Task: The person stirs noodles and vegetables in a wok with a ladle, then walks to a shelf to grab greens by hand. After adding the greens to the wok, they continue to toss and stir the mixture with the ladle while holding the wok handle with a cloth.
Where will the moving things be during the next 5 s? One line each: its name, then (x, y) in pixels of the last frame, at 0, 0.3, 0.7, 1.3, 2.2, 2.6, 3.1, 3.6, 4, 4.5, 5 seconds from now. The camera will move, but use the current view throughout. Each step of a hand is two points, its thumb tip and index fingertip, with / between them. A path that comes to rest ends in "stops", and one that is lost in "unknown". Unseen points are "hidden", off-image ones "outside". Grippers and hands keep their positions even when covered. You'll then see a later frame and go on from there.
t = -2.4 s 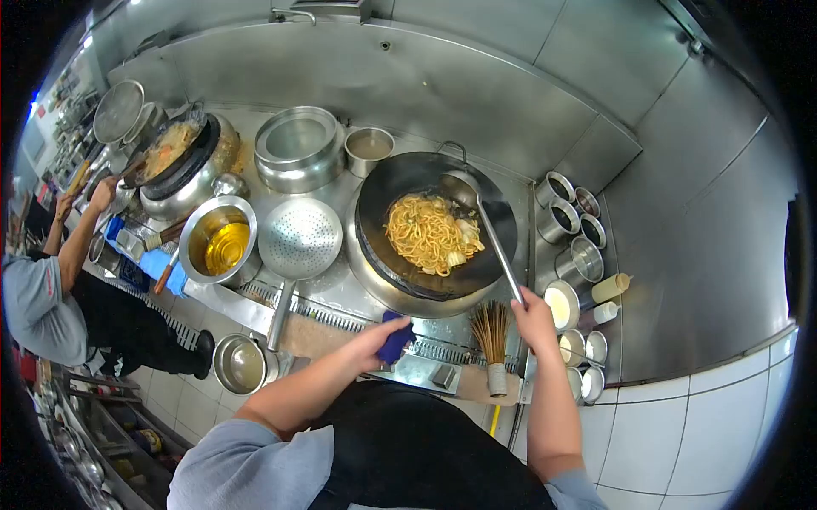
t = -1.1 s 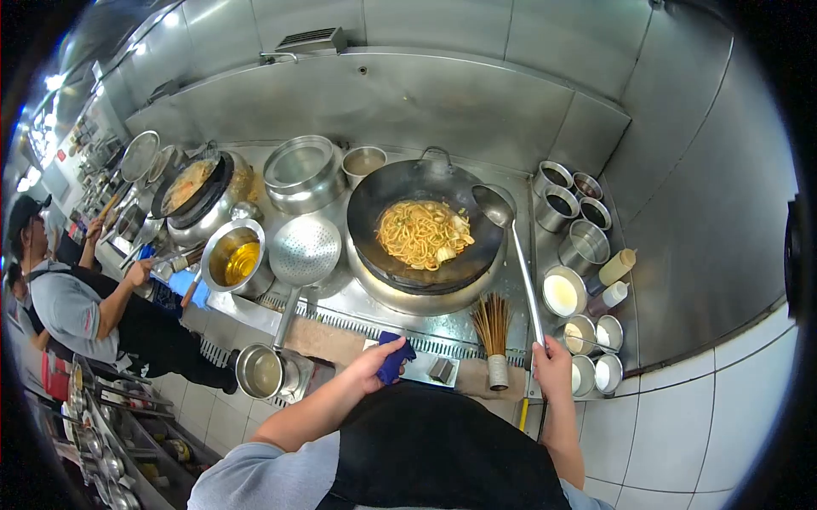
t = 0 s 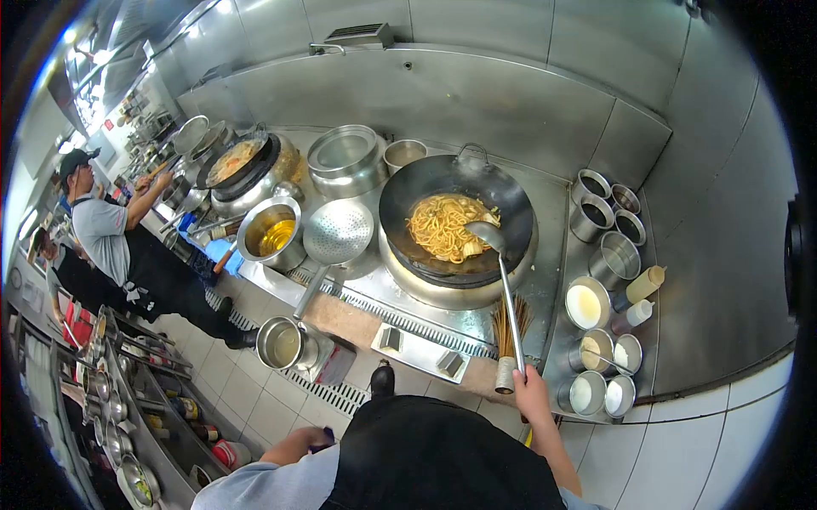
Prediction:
long steel ladle: (504, 278) (504, 278) (500, 277) (458, 236) (513, 223) (520, 222) (494, 227) (465, 239) (472, 244) (477, 256) (519, 209)
dark blue cloth: (324, 439) (339, 395) (317, 405) (303, 389) (307, 397) (308, 404) (312, 410) (315, 397) (311, 412) (315, 402) (311, 408)
left hand: (333, 445)/(324, 441) (351, 394)/(338, 387) (328, 413)/(318, 406) (313, 390)/(305, 387) (316, 397)/(310, 395) (317, 404)/(310, 402) (322, 408)/(318, 408) (325, 396)/(317, 394) (320, 411)/(314, 412) (325, 401)/(320, 399) (322, 408)/(315, 406)
right hand: (516, 372)/(520, 374) (514, 371)/(519, 374) (504, 374)/(513, 366) (487, 304)/(498, 287) (532, 300)/(546, 284) (536, 294)/(548, 280) (523, 313)/(535, 293) (497, 317)/(505, 296) (508, 323)/(515, 300) (509, 338)/(520, 318) (536, 269)/(546, 255)

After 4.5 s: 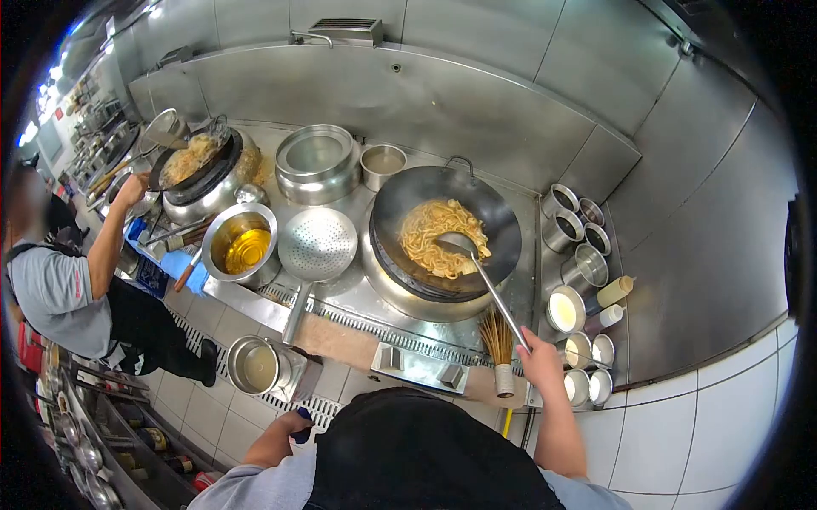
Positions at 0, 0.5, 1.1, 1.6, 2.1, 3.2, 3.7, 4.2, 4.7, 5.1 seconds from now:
long steel ladle: (485, 275) (515, 228) (493, 232) (465, 250) (492, 291) (479, 265) (475, 263) (519, 249) (458, 241) (527, 253)
black wok with noodles: (446, 229) (446, 229) (446, 229) (446, 229) (447, 234) (437, 260) (442, 249) (446, 236) stops
dark blue cloth: (301, 426) (298, 433) (307, 417) (416, 305) (431, 301) (405, 358) (410, 338) (427, 300) stops
left hand: (313, 423)/(305, 421) (311, 431)/(302, 429) (317, 410)/(311, 411) (406, 279)/(423, 292) (430, 298)/(431, 297) (412, 342)/(413, 341) (416, 325)/(416, 325) (431, 285)/(430, 287) stops
right hand: (521, 350)/(527, 331) (532, 284)/(539, 270) (534, 300)/(535, 287) (496, 330)/(500, 310) (544, 380)/(547, 356) (515, 347)/(520, 325) (514, 340)/(519, 316) (543, 321)/(551, 304) (524, 281)/(517, 259) (533, 325)/(542, 308)

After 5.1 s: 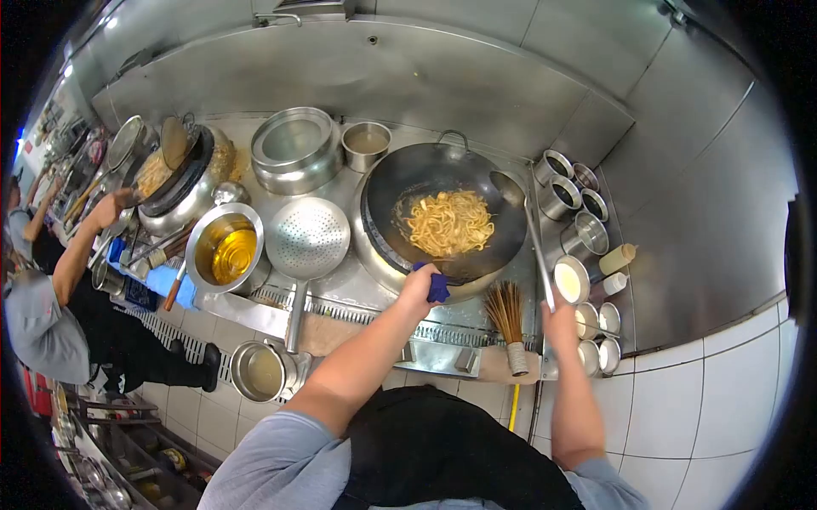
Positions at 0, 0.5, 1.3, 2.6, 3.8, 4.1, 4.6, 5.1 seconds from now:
long steel ladle: (532, 229) (516, 220) (486, 258) (275, 265) (491, 257) (501, 255) (506, 245) (513, 241)
dark blue cloth: (435, 286) (430, 286) (354, 357) (310, 393) (344, 378) (342, 384) (351, 391) (367, 372)
left hand: (436, 269)/(436, 271) (432, 261)/(436, 277) (361, 341)/(367, 345) (311, 380)/(320, 383) (352, 367)/(358, 371) (351, 372)/(357, 375) (360, 381)/(364, 385) (377, 362)/(381, 366)
right hand: (545, 303)/(552, 285) (522, 287)/(531, 267) (485, 333)/(491, 312) (322, 307)/(324, 303) (494, 352)/(503, 326) (500, 351)/(509, 324) (498, 350)/(511, 323) (497, 352)/(507, 329)

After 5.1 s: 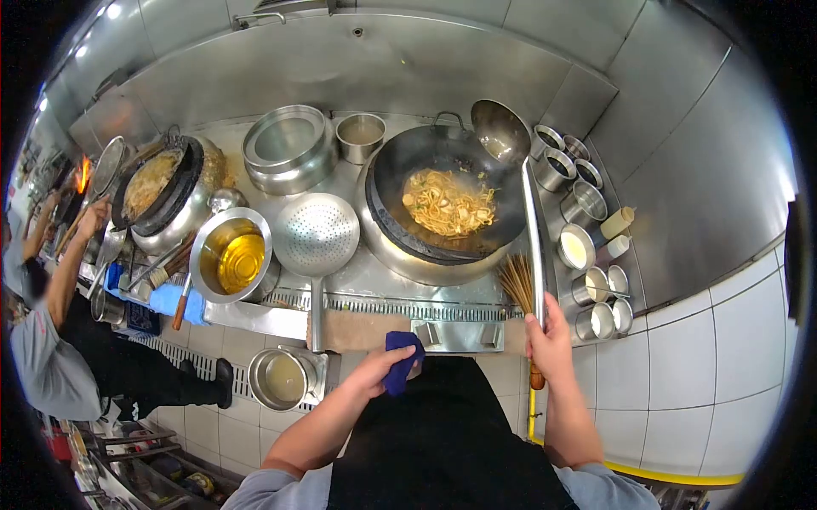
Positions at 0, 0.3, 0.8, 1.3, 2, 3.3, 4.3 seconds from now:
long steel ladle: (530, 210) (493, 221) (495, 220) (504, 209) (518, 229) (509, 214) (520, 181)
black wok with noodles: (449, 190) (449, 190) (455, 191) (460, 215) (460, 226) (457, 216) (455, 186)
dark blue cloth: (402, 360) (424, 311) (456, 269) (450, 321) (452, 335) (438, 325) (446, 276)
left hand: (411, 347)/(414, 351) (420, 286)/(435, 296) (456, 251)/(456, 252) (454, 308)/(452, 306) (455, 307)/(453, 306) (442, 310)/(439, 309) (449, 252)/(453, 263)
right hand: (529, 318)/(535, 296) (527, 300)/(532, 276) (549, 280)/(546, 258) (551, 278)/(550, 252) (583, 305)/(575, 274) (566, 291)/(562, 262) (540, 240)/(543, 224)

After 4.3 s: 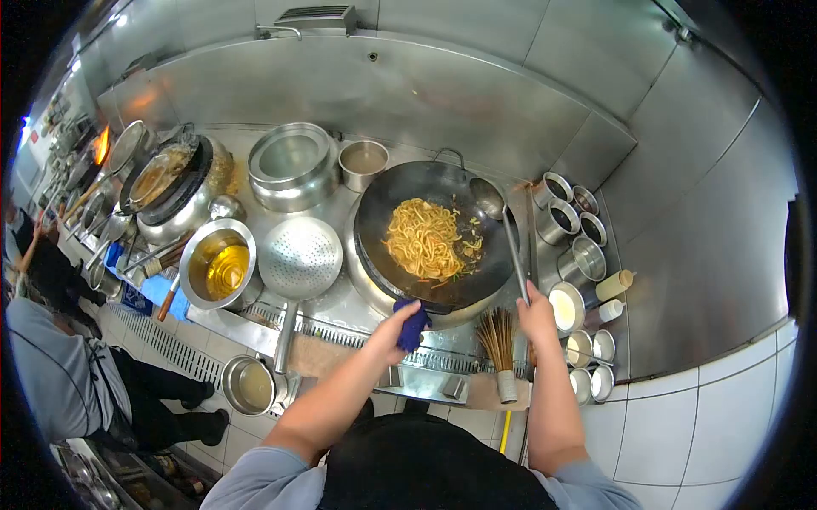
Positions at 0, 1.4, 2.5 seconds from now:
long steel ladle: (509, 236) (482, 288) (484, 318)
black wok with noodles: (435, 235) (441, 255) (441, 258)
dark blue cloth: (411, 325) (420, 336) (422, 338)
left hand: (417, 302)/(421, 313) (421, 322)/(423, 320) (424, 320)/(423, 320)
right hand: (519, 301)/(527, 283) (530, 358)/(530, 332) (550, 387)/(547, 362)

